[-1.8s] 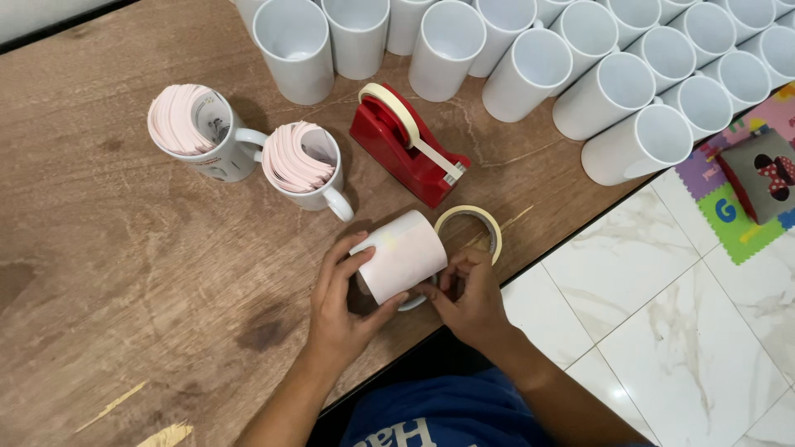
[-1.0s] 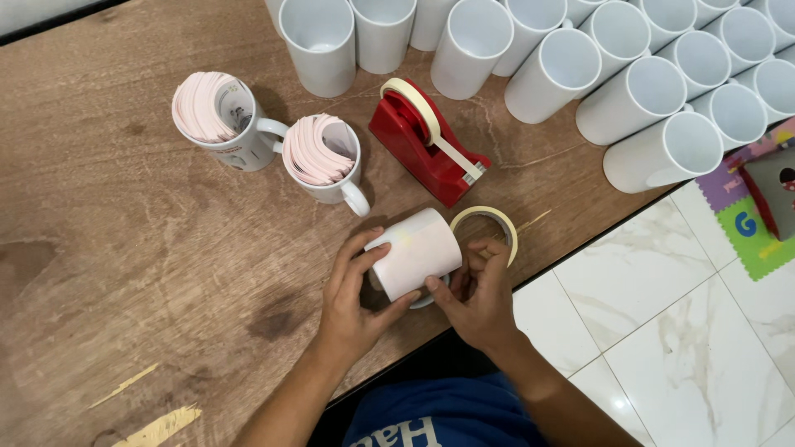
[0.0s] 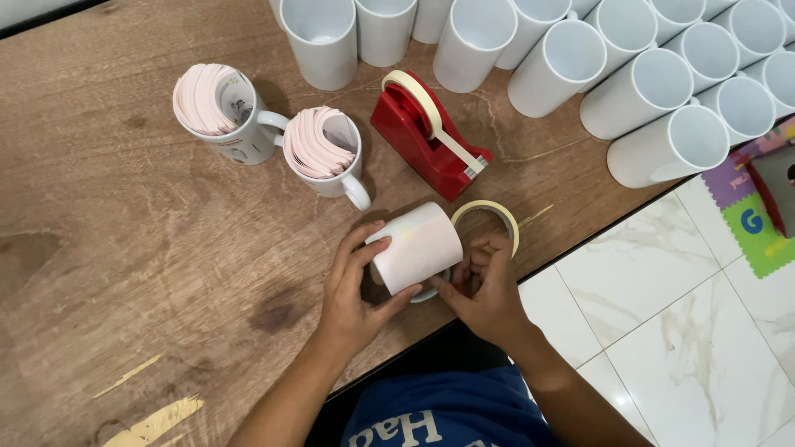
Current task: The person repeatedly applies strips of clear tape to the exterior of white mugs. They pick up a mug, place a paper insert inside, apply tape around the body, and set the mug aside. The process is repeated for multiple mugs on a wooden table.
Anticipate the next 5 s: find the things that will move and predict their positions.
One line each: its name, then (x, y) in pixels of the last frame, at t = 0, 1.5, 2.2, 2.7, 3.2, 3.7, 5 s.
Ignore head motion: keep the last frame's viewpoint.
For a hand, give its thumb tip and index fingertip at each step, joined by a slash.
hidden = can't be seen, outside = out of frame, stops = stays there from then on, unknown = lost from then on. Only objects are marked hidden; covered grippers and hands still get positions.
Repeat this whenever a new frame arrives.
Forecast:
white mug with taped paper: (415, 250) (439, 266) (430, 268) (373, 292) (226, 332) outside outside
left hand: (418, 286)/(387, 239) (454, 304)/(479, 255) (423, 322)/(391, 295) (363, 332)/(320, 339) (209, 373)/(185, 346) outside outside
right hand: (434, 279)/(469, 244) (453, 300)/(456, 237) (449, 298)/(456, 278) (403, 328)/(400, 298) (273, 335)/(269, 329) (14, 380)/(14, 362) outside

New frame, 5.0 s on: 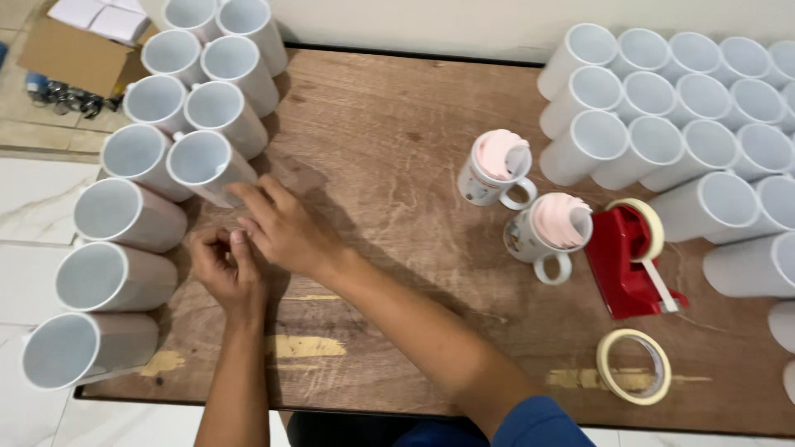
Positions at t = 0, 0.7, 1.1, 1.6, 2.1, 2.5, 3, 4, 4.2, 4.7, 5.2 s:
white mug: (754, 267) (754, 267) (760, 243) (700, 354) (550, 341) (561, 338) (557, 331) (552, 324) (556, 328) (562, 325) (563, 325)
pale pink paper sheet: hidden hidden hidden hidden hidden hidden hidden (609, 350) (566, 332) stops
left hand: (233, 233)/(228, 238) (695, 391)/(677, 384) (678, 382)/(662, 377) (642, 353)/(642, 310) (553, 323)/(512, 298) (560, 360)/(555, 305) (545, 343)/(537, 306) (531, 333)/(530, 291) (545, 343)/(538, 293) (555, 343)/(554, 307) (557, 356)/(558, 305)
right hand: (237, 219)/(229, 186) (783, 294)/outside (754, 261)/(767, 262) (779, 390)/(761, 335) (575, 436)/(594, 330) (601, 359)/(603, 308) (593, 241)/(595, 225) (597, 336)/(596, 289) (562, 327)/(566, 311) (573, 358)/(580, 324) (571, 359)/(581, 322)

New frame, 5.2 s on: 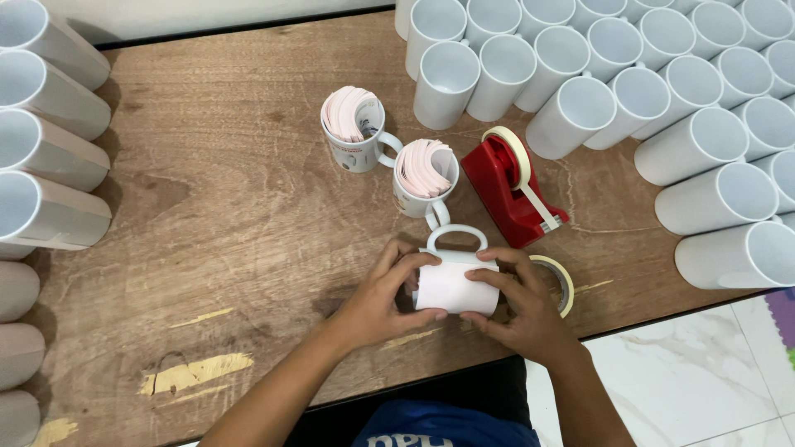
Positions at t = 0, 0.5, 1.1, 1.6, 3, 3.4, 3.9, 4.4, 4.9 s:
small strip of tape: hidden hidden hidden hidden (558, 234) (580, 245) (483, 263) (472, 255) (466, 255)
right hand: (465, 314)/(466, 275) (464, 316)/(468, 276) (466, 315)/(471, 276) (580, 219)/(586, 205) (556, 240)/(577, 225) (584, 244)/(591, 220) (480, 266)/(477, 262) (467, 265)/(464, 257) (464, 274)/(464, 252)

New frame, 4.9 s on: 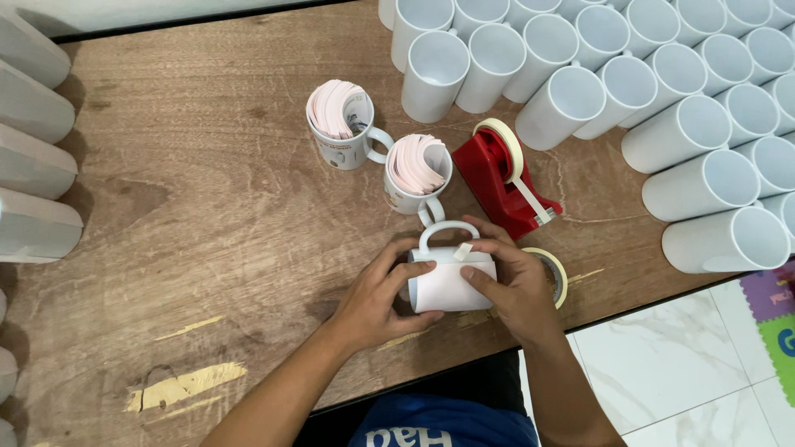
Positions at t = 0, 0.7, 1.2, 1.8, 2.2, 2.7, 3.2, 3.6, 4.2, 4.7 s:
right hand: (461, 272)/(460, 249) (450, 263)/(445, 261) (449, 265)/(444, 254) (447, 259)/(479, 246) (448, 252)/(476, 245) (451, 297)/(459, 237) (483, 307)/(493, 283) (525, 267)/(546, 259) (544, 209)/(543, 201) (557, 229)/(574, 210)

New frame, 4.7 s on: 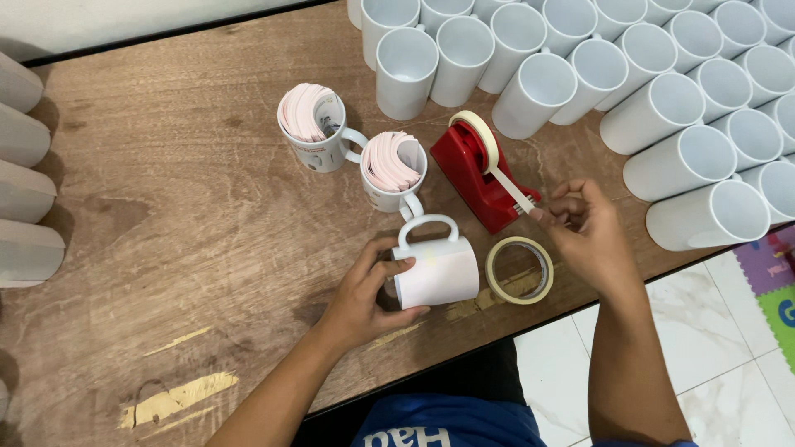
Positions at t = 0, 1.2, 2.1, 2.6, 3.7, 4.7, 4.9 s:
white mug: (436, 272) (433, 273) (433, 270) (433, 270) (435, 271) (450, 283) (454, 306)
pale pink paper sheet: (439, 278) (436, 279) (435, 277) (436, 276) (438, 278) (455, 288) (448, 284)
small strip of tape: (530, 209) (444, 308) (439, 306) hidden hidden hidden hidden
left hand: (423, 308)/(413, 263) (425, 311)/(410, 263) (424, 309)/(408, 262) (424, 307)/(412, 262) (421, 308)/(414, 259) (432, 355)/(416, 312) (443, 360)/(442, 357)
right hand: (535, 215)/(552, 195) (445, 313)/(476, 310) (442, 307)/(485, 259) (443, 300)/(485, 275) (438, 299)/(467, 249) (459, 314)/(479, 284) (495, 329)/(490, 287)

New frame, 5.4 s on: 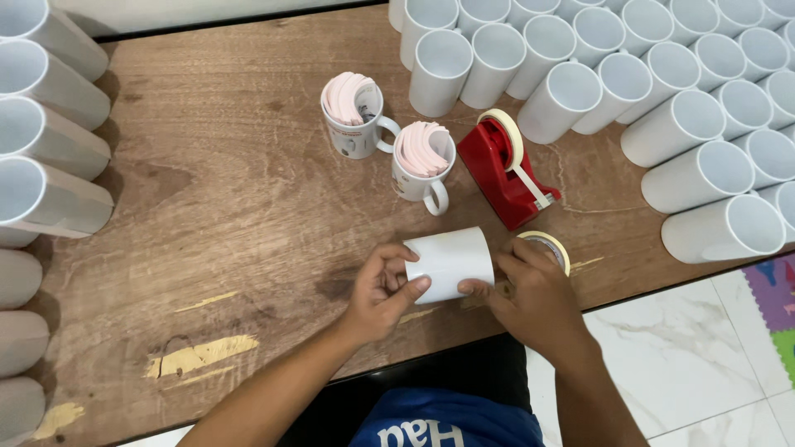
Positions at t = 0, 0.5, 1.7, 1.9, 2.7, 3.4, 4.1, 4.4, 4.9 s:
white mug: (448, 264) (437, 260) (427, 255) stops
pale pink paper sheet: hidden hidden (437, 194) (422, 252) (428, 258) stops
left hand: (424, 283)/(413, 262) (406, 259)/(402, 258) (374, 242)/(388, 218) (409, 267)/(385, 209) (423, 283)/(411, 233) (420, 284)/(414, 232) (421, 283)/(413, 230) (420, 286)/(411, 232) (420, 286)/(409, 224)
right hand: (462, 285)/(496, 279) (368, 112)/(364, 100) (429, 186)/(431, 122) (410, 250)/(398, 216) (441, 280)/(441, 245) (443, 276)/(445, 243) stops

